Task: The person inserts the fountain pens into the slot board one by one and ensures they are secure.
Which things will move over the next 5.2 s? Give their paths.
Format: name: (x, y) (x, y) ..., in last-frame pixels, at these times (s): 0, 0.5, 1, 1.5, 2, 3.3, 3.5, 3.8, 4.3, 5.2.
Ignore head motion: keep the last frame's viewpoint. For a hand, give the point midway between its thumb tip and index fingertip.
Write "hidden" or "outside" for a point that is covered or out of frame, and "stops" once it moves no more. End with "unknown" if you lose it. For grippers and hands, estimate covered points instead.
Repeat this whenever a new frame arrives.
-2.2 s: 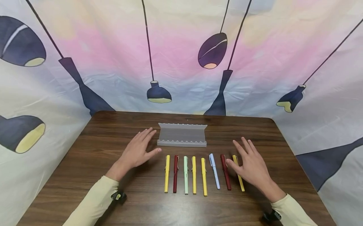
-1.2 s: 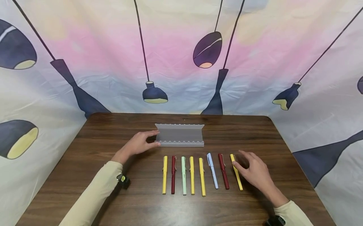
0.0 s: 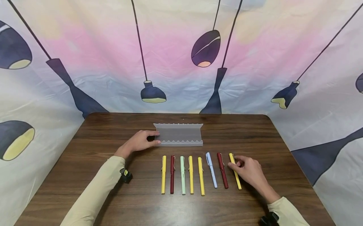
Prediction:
yellow fountain pen: (235, 171) (235, 172) (237, 168) (236, 161) (232, 153) (209, 131) (206, 130) (204, 128) (201, 127) (200, 130)
right hand: (228, 161) (229, 162) (231, 158) (229, 152) (226, 146) (203, 126) (201, 125) (199, 123) (197, 123) (195, 122)

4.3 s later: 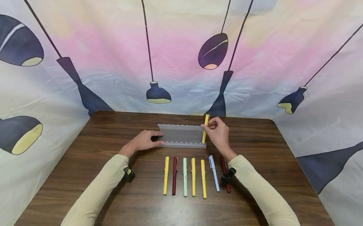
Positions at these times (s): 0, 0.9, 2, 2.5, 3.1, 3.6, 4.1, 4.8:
right hand: (201, 125) (199, 123) (199, 124) (204, 124) (216, 141) (221, 154) (220, 160) (218, 162)

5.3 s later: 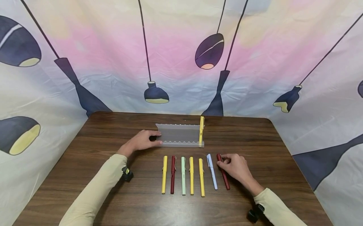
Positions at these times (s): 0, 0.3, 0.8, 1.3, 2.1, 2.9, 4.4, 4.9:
dark red fountain pen: (224, 172) (225, 170) (225, 163) (222, 154) (212, 139) (202, 128) (197, 130) (197, 130)
right hand: (215, 160) (217, 158) (217, 151) (214, 143) (207, 131) (198, 117) (191, 122) (192, 122)

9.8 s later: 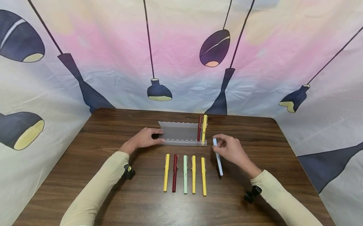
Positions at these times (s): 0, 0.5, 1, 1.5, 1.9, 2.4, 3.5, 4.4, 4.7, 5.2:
light blue fountain pen: (218, 157) (214, 145) (208, 136) (202, 129) (197, 126) (195, 127) stops
right hand: (209, 143) (208, 132) (203, 124) (197, 117) (192, 115) (190, 118) (190, 120) (198, 126) (201, 136) (201, 152)

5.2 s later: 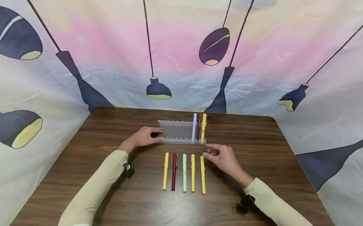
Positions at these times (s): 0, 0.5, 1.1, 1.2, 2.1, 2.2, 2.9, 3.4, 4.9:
yellow fountain pen: (203, 175) (203, 175) (203, 175) (203, 175) (204, 175) (205, 175) (207, 161) (203, 150) (191, 125)
right hand: (200, 151) (197, 158) (195, 160) (195, 161) (196, 161) (196, 161) (199, 146) (196, 136) (187, 114)

